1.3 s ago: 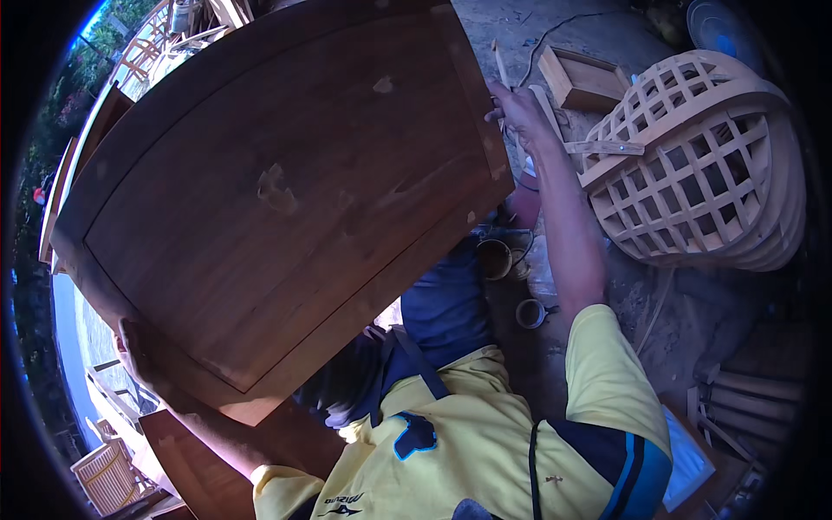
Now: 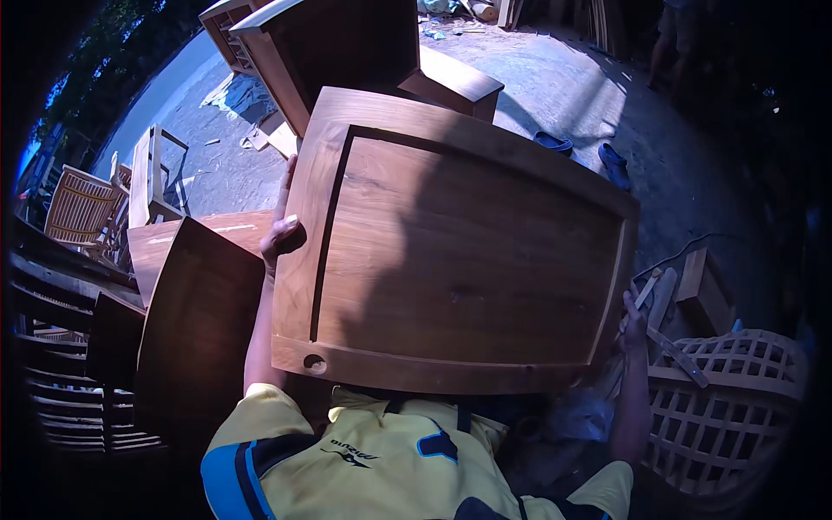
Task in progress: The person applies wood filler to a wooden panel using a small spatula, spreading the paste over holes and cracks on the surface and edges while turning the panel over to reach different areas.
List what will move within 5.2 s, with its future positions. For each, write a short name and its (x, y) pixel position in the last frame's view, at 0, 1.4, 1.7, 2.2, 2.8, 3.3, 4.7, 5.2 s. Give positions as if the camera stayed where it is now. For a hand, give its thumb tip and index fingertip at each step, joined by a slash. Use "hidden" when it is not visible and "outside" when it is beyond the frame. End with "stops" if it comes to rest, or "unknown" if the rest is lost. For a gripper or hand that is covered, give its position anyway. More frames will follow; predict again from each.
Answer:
wooden cabinet door panel: (462, 247) (441, 264) (441, 268) (442, 271) (452, 270) (409, 271) (396, 229) (407, 241)
small flat spatula: (638, 299) hidden (558, 391) (576, 410) (493, 288) (332, 163) (361, 148) (384, 156)
left hand: (241, 265)/(244, 236) (239, 218)/(252, 186) (246, 214)/(245, 187) (265, 210)/(271, 191) (292, 216)/(288, 192) (307, 231)/(310, 195) (335, 228)/(337, 195) (338, 231)/(340, 197)
right hand: (628, 292)/(628, 280) (553, 364)/(560, 356) (564, 393)/(564, 390) (575, 424)/(579, 409) (504, 311)/(505, 279) (367, 183)/(354, 160) (406, 165)/(374, 143) (423, 172)/(399, 149)

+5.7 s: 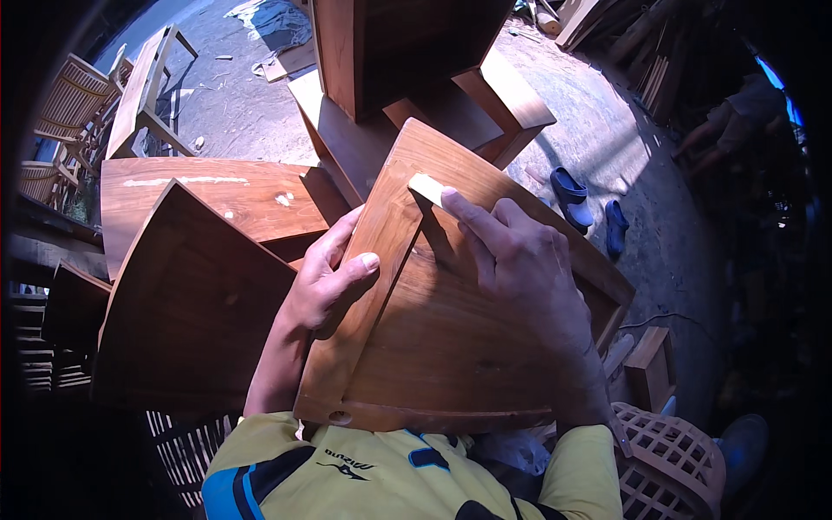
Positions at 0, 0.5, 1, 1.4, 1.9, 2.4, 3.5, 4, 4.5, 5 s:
wooden cabinet door panel: (455, 305) (453, 305) (449, 303) (451, 311) (474, 307) (444, 291) hidden hidden hidden hidden
small flat spatula: (434, 192) (422, 185) (413, 176) (427, 176) (437, 188) (659, 371) (558, 425) (465, 444) (469, 437) (464, 426)
cup of wood filler: hidden hidden hidden hidden hidden hidden (549, 419) (459, 431) (480, 430) (480, 430)
left hand: (376, 259)/(383, 209) (388, 259)/(392, 206) (384, 258)/(391, 207) (385, 262)/(392, 210) (375, 259)/(380, 205) (256, 211)/(266, 181) unknown
right hand: (474, 233)/(461, 197) (458, 225)/(445, 186) (452, 217)/(436, 181) (473, 210)/(452, 177) (483, 219)/(470, 186) (647, 379)/(642, 374) (543, 429)/(546, 428) (457, 442)/(460, 438) (469, 449)/(471, 445) (467, 434)/(466, 433)

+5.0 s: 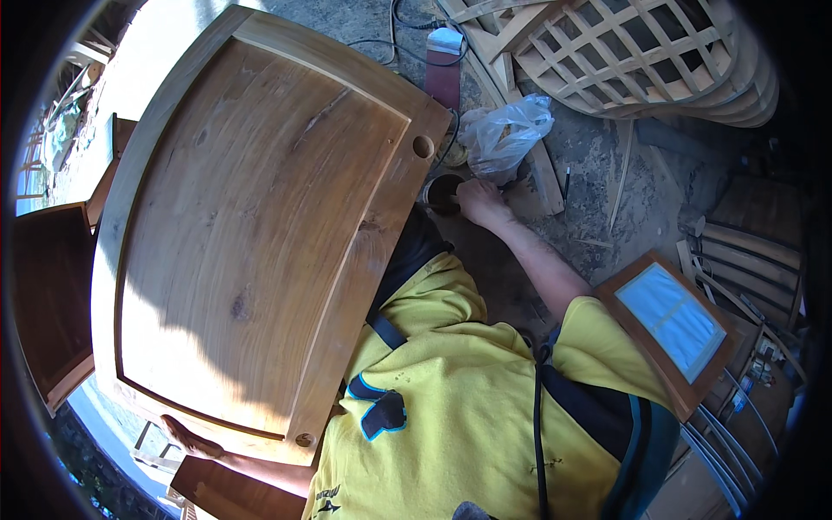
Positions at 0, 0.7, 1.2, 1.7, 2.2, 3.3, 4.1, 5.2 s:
wooden cabinet door panel: hidden hidden (211, 290) (175, 347) (179, 339) (188, 319) (190, 318) (205, 287)
small flat spatula: (455, 198) (521, 193) (167, 272) (114, 348) (105, 349) (93, 316) (150, 344) (208, 314)
right hand: (466, 197)/(467, 196) (523, 193)/(513, 189) (199, 263)/(161, 266) (117, 323)/(107, 334) (105, 330)/(99, 333) (94, 291)/(86, 304) (153, 311)/(143, 332) (236, 291)/(196, 306)

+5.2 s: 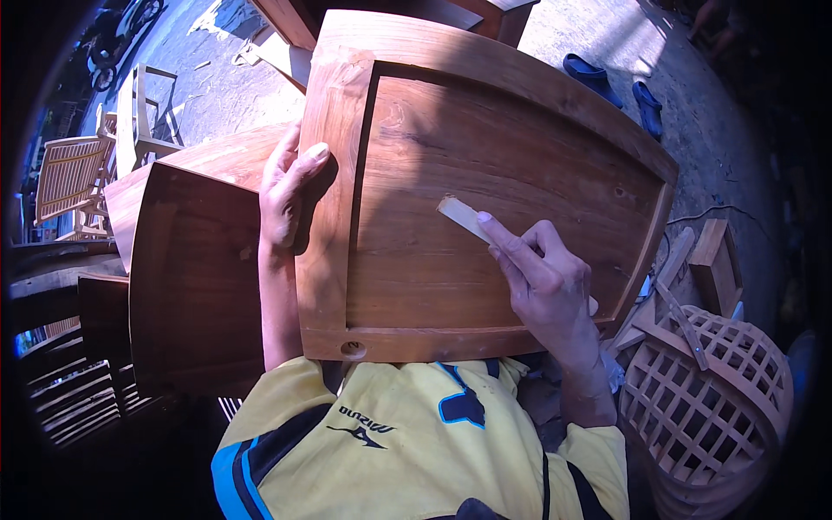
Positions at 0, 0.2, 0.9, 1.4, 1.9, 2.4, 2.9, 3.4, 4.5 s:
wooden cabinet door panel: (481, 201) (471, 202) (487, 205) (487, 212) (477, 214) (479, 218) (470, 217) stops
small flat spatula: (471, 221) (426, 210) (497, 218) (458, 214) (522, 237) (507, 228) (513, 226) (536, 231) (572, 242)
left hand: (320, 151)/(317, 112) (321, 154)/(322, 112) (317, 152)/(316, 111) (312, 155)/(309, 120) (292, 157)/(285, 127) (285, 158)/(286, 133) (278, 156)/(277, 132) (274, 160)/(275, 133) (265, 163)/(281, 146)
right hand: (503, 253)/(488, 214) (469, 242)/(441, 206) (523, 248)/(504, 215) (503, 242)/(474, 210) (545, 268)/(540, 233) (532, 265)/(527, 229) (542, 256)/(528, 228) (545, 270)/(551, 236) (582, 265)/(579, 241)

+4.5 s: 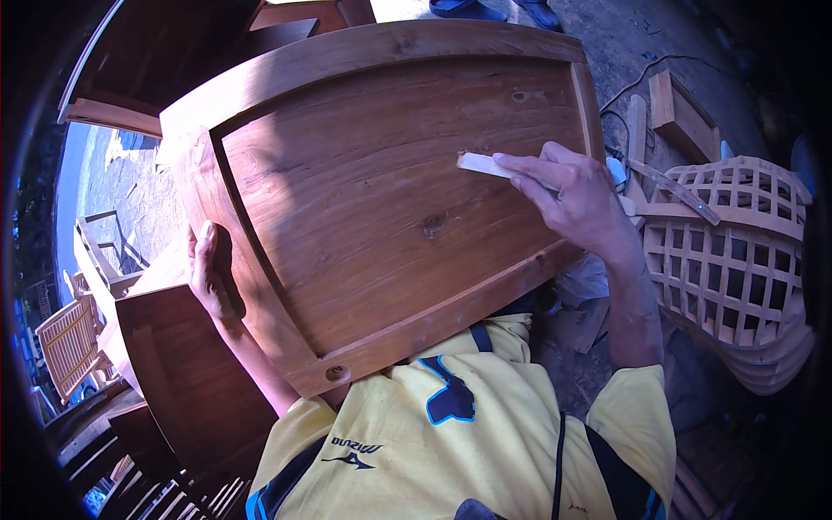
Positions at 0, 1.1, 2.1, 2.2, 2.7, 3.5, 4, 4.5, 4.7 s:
wooden cabinet door panel: (394, 198) (394, 193) (394, 192) (394, 192) (393, 190) (394, 190) (395, 194) (409, 186) (400, 183)
small flat spatula: (490, 166) (481, 171) (503, 170) (503, 171) (516, 169) (499, 157) (520, 166) (526, 170) (480, 162)
left hand: (200, 250)/(206, 229) (196, 262)/(200, 233) (191, 259)/(197, 233) (190, 260)/(196, 233) (196, 262)/(196, 233) (200, 271)/(199, 234) (195, 270)/(198, 239) (217, 246)/(226, 225) (217, 232)/(210, 209)
right hand: (512, 183)/(497, 161) (510, 198)/(500, 170) (524, 196)/(516, 165) (519, 199)/(512, 168) (533, 191)/(524, 160) (528, 186)/(515, 155) (541, 193)/(528, 165) (551, 192)/(540, 165) (509, 184)/(488, 150)

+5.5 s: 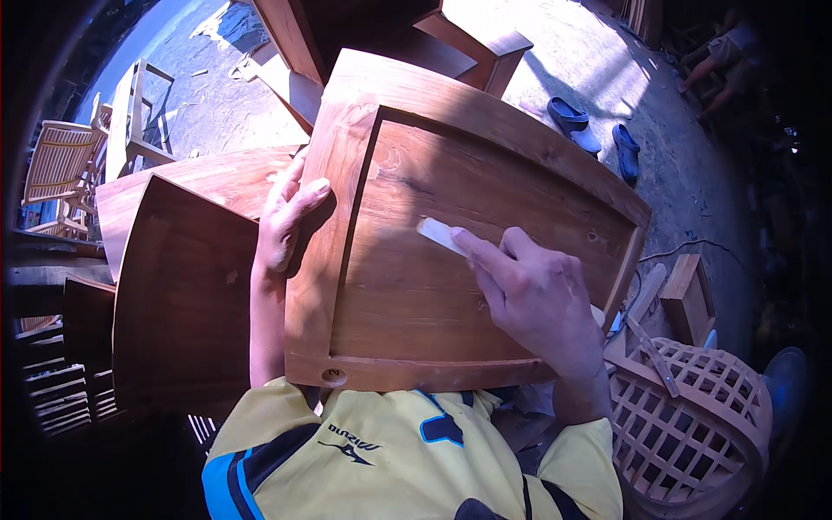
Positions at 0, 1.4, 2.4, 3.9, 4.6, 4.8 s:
wooden cabinet door panel: (462, 240) (480, 241) (488, 197) (431, 194) (449, 229) (453, 223)
small flat spatula: (446, 238) (444, 116) (664, 247) (504, 394) (525, 403) (531, 406)
left hand: (323, 186)/(325, 144) (340, 186)/(347, 145) (299, 109)/(310, 96) (281, 129)/(293, 123) (283, 158)/(294, 148) (293, 151)/(304, 139)
right hand: (487, 265)/(470, 234) (481, 140)/(468, 112) (654, 246)/(646, 245) (501, 409)/(504, 404) (512, 395)/(515, 387) (536, 416)/(533, 411)

